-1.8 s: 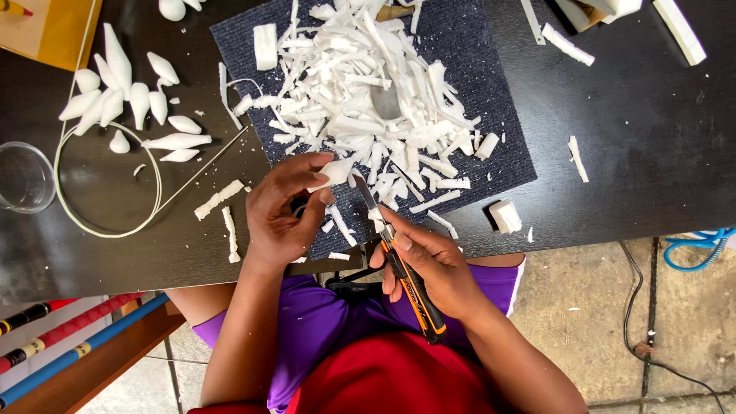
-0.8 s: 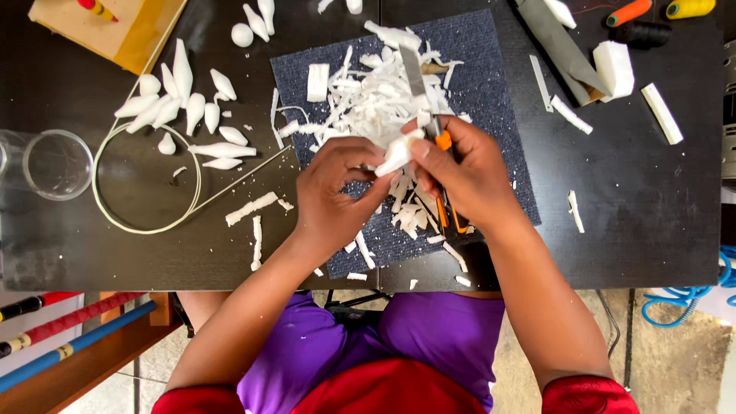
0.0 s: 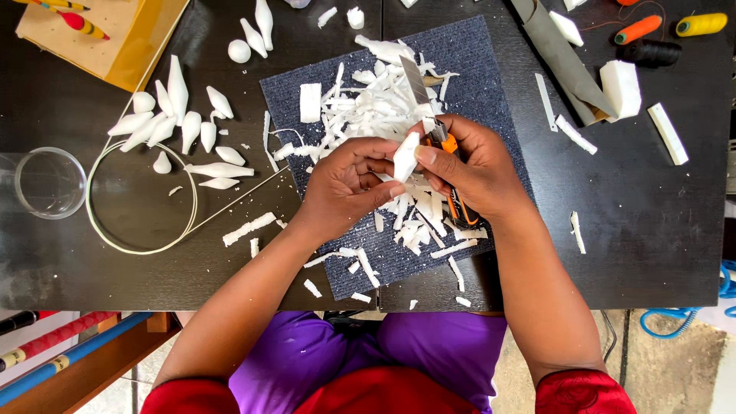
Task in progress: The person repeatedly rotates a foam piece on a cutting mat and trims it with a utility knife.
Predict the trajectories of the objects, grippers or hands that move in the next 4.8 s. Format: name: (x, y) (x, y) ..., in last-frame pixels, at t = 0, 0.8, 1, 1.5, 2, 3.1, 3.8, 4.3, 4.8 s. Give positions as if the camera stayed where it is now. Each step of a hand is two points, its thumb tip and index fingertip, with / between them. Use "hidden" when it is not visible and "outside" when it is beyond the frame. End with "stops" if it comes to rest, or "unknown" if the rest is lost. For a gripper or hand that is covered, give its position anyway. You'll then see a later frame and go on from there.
white tapered foam piece: (406, 156) (402, 156) (401, 154) (402, 162) (399, 159) (404, 163) (409, 167) (409, 171) (409, 176)
orange and black utility knife: (440, 144) (445, 137) (444, 137) (457, 132) (462, 130) (458, 133) (456, 136) stops
right hand: (420, 152)/(417, 140) (422, 153)/(418, 125) (421, 155)/(417, 126) (425, 151)/(432, 113) (431, 147)/(436, 103) (423, 151)/(429, 109) (425, 156)/(431, 112) stops

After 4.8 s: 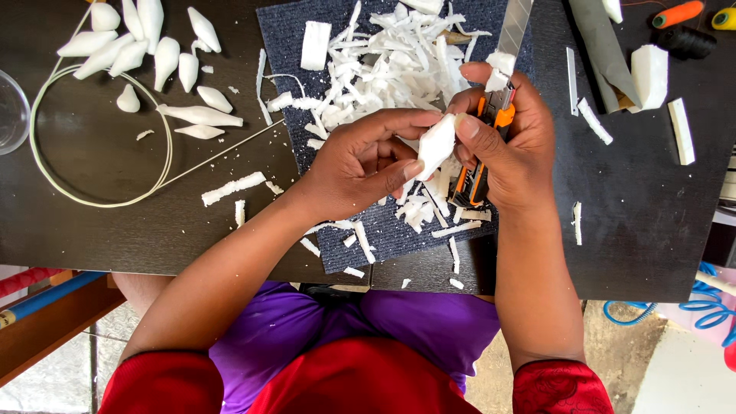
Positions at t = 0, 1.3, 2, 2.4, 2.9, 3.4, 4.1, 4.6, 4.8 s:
white tapered foam piece: (436, 145) (417, 164) (427, 164) (398, 189) (371, 212) (368, 208) (362, 209) stops
orange and black utility knife: (495, 106) (498, 109) (537, 139) (489, 211) (406, 266) (402, 255) (395, 246) (395, 237) (396, 240)
left hand: (420, 167)/(434, 119) (419, 181)/(410, 151) (421, 185)/(427, 151) (392, 210)/(391, 183) (367, 225)/(363, 208) (365, 223)/(357, 209) (354, 220)/(349, 208) stops
right hand: (463, 120)/(470, 75) (474, 119)/(469, 75) (561, 148)/(546, 71) (508, 242)/(492, 172) (411, 287)/(400, 241) (405, 280)/(396, 237) (389, 274)/(387, 229) (383, 260)/(378, 214) (383, 262)/(380, 214)

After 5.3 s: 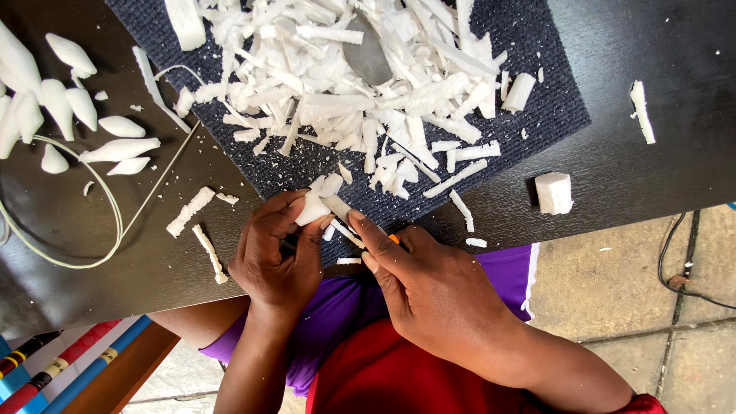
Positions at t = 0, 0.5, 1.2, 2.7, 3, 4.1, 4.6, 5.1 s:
orange and black utility knife: (385, 237) (374, 223) (397, 231) (381, 252) (379, 245) (393, 235) (405, 239) (398, 254)
right hand: (375, 267)/(354, 216) (364, 252)/(342, 197) (381, 258)/(365, 206) (383, 278)/(361, 233) (373, 270)/(352, 222) (385, 261)/(360, 211) (404, 268)/(380, 216) (397, 277)/(377, 227)

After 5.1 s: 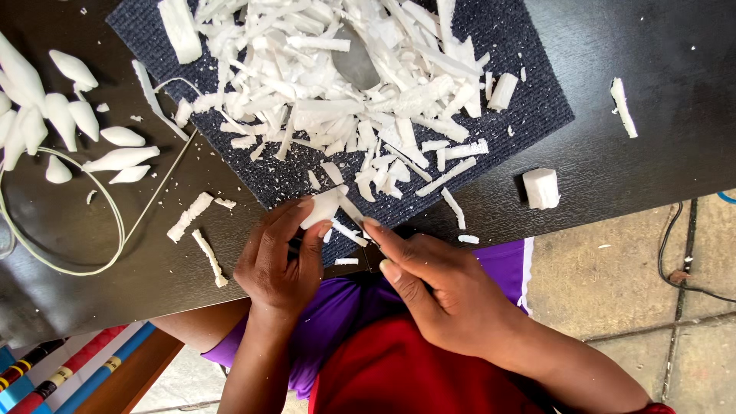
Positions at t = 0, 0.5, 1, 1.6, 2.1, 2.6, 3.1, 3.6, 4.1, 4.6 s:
orange and black utility knife: (391, 250) (379, 252) (370, 232) (396, 242) (400, 239) (402, 241) (400, 249) (387, 253) (375, 233) (390, 234)
right hand: (390, 272)/(369, 225) (376, 273)/(355, 227) (369, 255)/(348, 209) (394, 268)/(373, 219) (399, 265)/(378, 215) (402, 259)/(379, 215) (400, 267)/(377, 220) (381, 276)/(358, 228) (369, 253)/(349, 207) (388, 262)/(365, 213)

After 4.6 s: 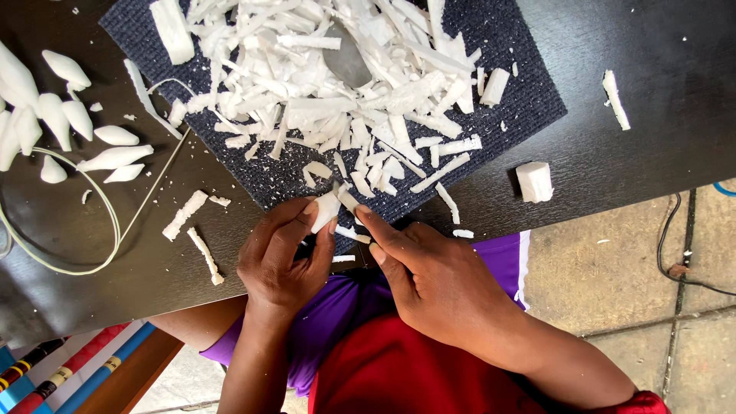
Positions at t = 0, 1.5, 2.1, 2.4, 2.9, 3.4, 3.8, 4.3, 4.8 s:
white tapered foam piece: (327, 208) (319, 206) (325, 207) (323, 208) (323, 208) (323, 206) (323, 207) (319, 208) (311, 211)
orange and black utility knife: (385, 230) (379, 258) (372, 251) (364, 237) (386, 241) (392, 247) (375, 252) (377, 236) (405, 242)
left hand: (328, 220)/(313, 209) (321, 218)/(308, 215) (321, 223)/(310, 217) (325, 222)/(312, 218) (325, 221)/(311, 218) (323, 217)/(308, 212) (325, 217)/(307, 214) (323, 214)/(307, 211) (311, 228)/(301, 219)
right hand: (384, 258)/(360, 210) (377, 274)/(358, 226) (365, 273)/(347, 226) (362, 262)/(345, 214) (379, 268)/(361, 218) (389, 275)/(370, 224) (370, 272)/(351, 224) (372, 260)/(354, 212) (403, 257)/(384, 210)

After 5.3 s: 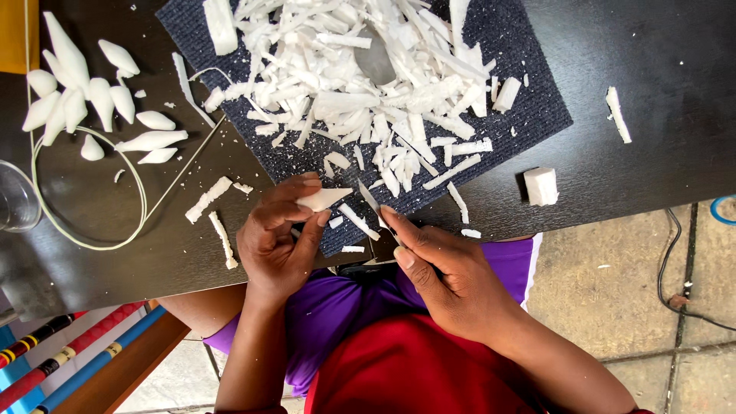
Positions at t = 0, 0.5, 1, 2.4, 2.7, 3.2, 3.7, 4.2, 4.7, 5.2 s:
white tapered foam piece: (323, 199) (320, 207) (326, 208) (339, 205) (333, 203) (343, 200) (343, 205) (328, 216) (326, 226) (341, 213)
orange and black utility knife: (400, 240) (387, 257) (399, 264) (402, 259) (400, 258) (403, 256) (404, 261) (399, 275) (395, 303) (394, 268)
left hand: (322, 214)/(303, 216) (325, 221)/(309, 202) (335, 241)/(315, 203) (345, 221)/(328, 192) (339, 218)/(322, 190) (340, 222)/(324, 191) (340, 233)/(322, 197) (317, 242)/(318, 204) (304, 215)/(307, 199) (343, 238)/(342, 186)
right hand: (403, 255)/(385, 211) (390, 270)/(371, 226) (405, 282)/(382, 237) (404, 272)/(382, 227) (402, 271)/(382, 227) (410, 265)/(388, 225) (411, 270)/(389, 228) (401, 282)/(376, 237) (403, 317)/(374, 277) (398, 283)/(378, 239)

